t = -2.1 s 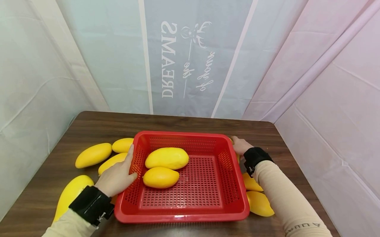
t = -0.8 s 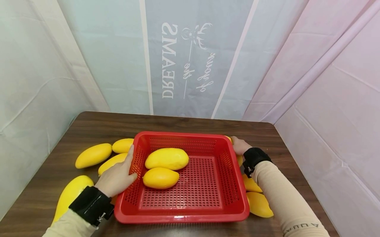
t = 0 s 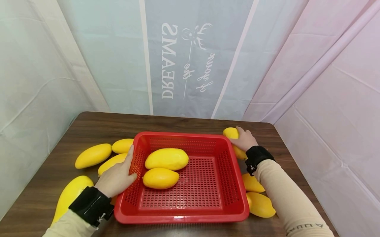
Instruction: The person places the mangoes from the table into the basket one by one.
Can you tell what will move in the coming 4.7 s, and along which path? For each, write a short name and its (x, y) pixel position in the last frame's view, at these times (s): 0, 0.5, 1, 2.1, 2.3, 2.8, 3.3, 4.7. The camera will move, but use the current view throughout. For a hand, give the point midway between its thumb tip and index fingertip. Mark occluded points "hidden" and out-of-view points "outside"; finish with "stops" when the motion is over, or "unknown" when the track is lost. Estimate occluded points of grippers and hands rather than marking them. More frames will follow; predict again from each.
large yellow mango: (235, 142) (236, 136) (237, 132) (217, 126) (211, 127) (196, 135) (185, 144) (188, 151)
right hand: (236, 133) (239, 129) (239, 125) (218, 118) (212, 121) (197, 130) (186, 141) (189, 147)

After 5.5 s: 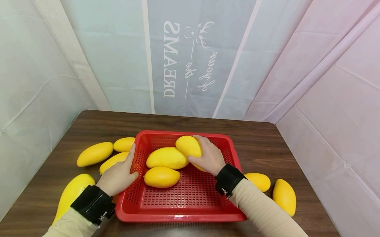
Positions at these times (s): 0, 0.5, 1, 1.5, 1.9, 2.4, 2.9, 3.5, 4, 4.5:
large yellow mango: (192, 151) (192, 152) (194, 154) (196, 156) (198, 157) (198, 160) (197, 162) (198, 164) stops
right hand: (193, 148) (194, 148) (196, 149) (198, 151) (199, 152) (199, 154) (198, 156) (198, 159) stops

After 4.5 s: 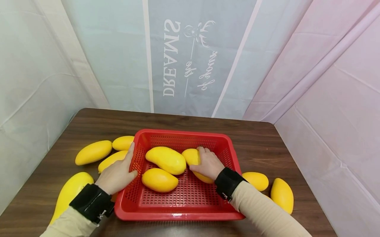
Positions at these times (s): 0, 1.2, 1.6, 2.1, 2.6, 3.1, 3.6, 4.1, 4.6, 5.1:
right hand: (197, 159) (197, 155) (203, 153) (213, 149) (227, 148) (242, 153) (251, 173) (249, 183) stops

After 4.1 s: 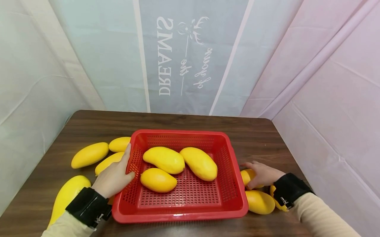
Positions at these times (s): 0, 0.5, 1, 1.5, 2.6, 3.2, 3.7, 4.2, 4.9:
small golden mango: (252, 178) (251, 178) (249, 174) (249, 168) (249, 151) (241, 145) (233, 145) (220, 146) (202, 156)
right hand: (248, 180) (247, 182) (245, 180) (244, 172) (248, 150) (240, 143) (230, 143) (217, 146) (198, 154)

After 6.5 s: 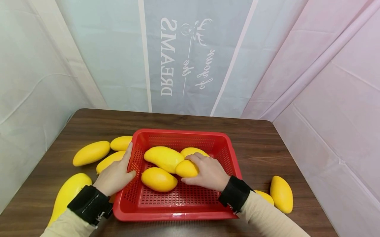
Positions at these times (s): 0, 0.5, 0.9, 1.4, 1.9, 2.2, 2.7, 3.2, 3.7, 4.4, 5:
small golden mango: (191, 171) (190, 170) (190, 170) (190, 172) (191, 176) (192, 178) (192, 179) (192, 180) (191, 181) stops
right hand: (186, 172) (185, 171) (185, 170) (185, 171) (186, 176) (186, 178) (186, 180) (186, 181) (186, 183) (185, 182) (192, 176)

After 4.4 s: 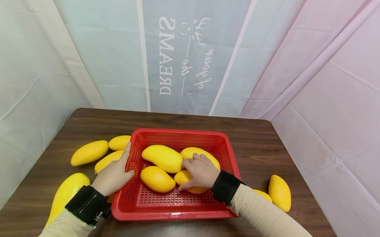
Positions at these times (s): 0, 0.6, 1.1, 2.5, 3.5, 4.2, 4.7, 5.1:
right hand: (184, 182) (190, 175) (205, 170) (250, 172) (279, 182) (280, 186) (280, 189) (280, 184)

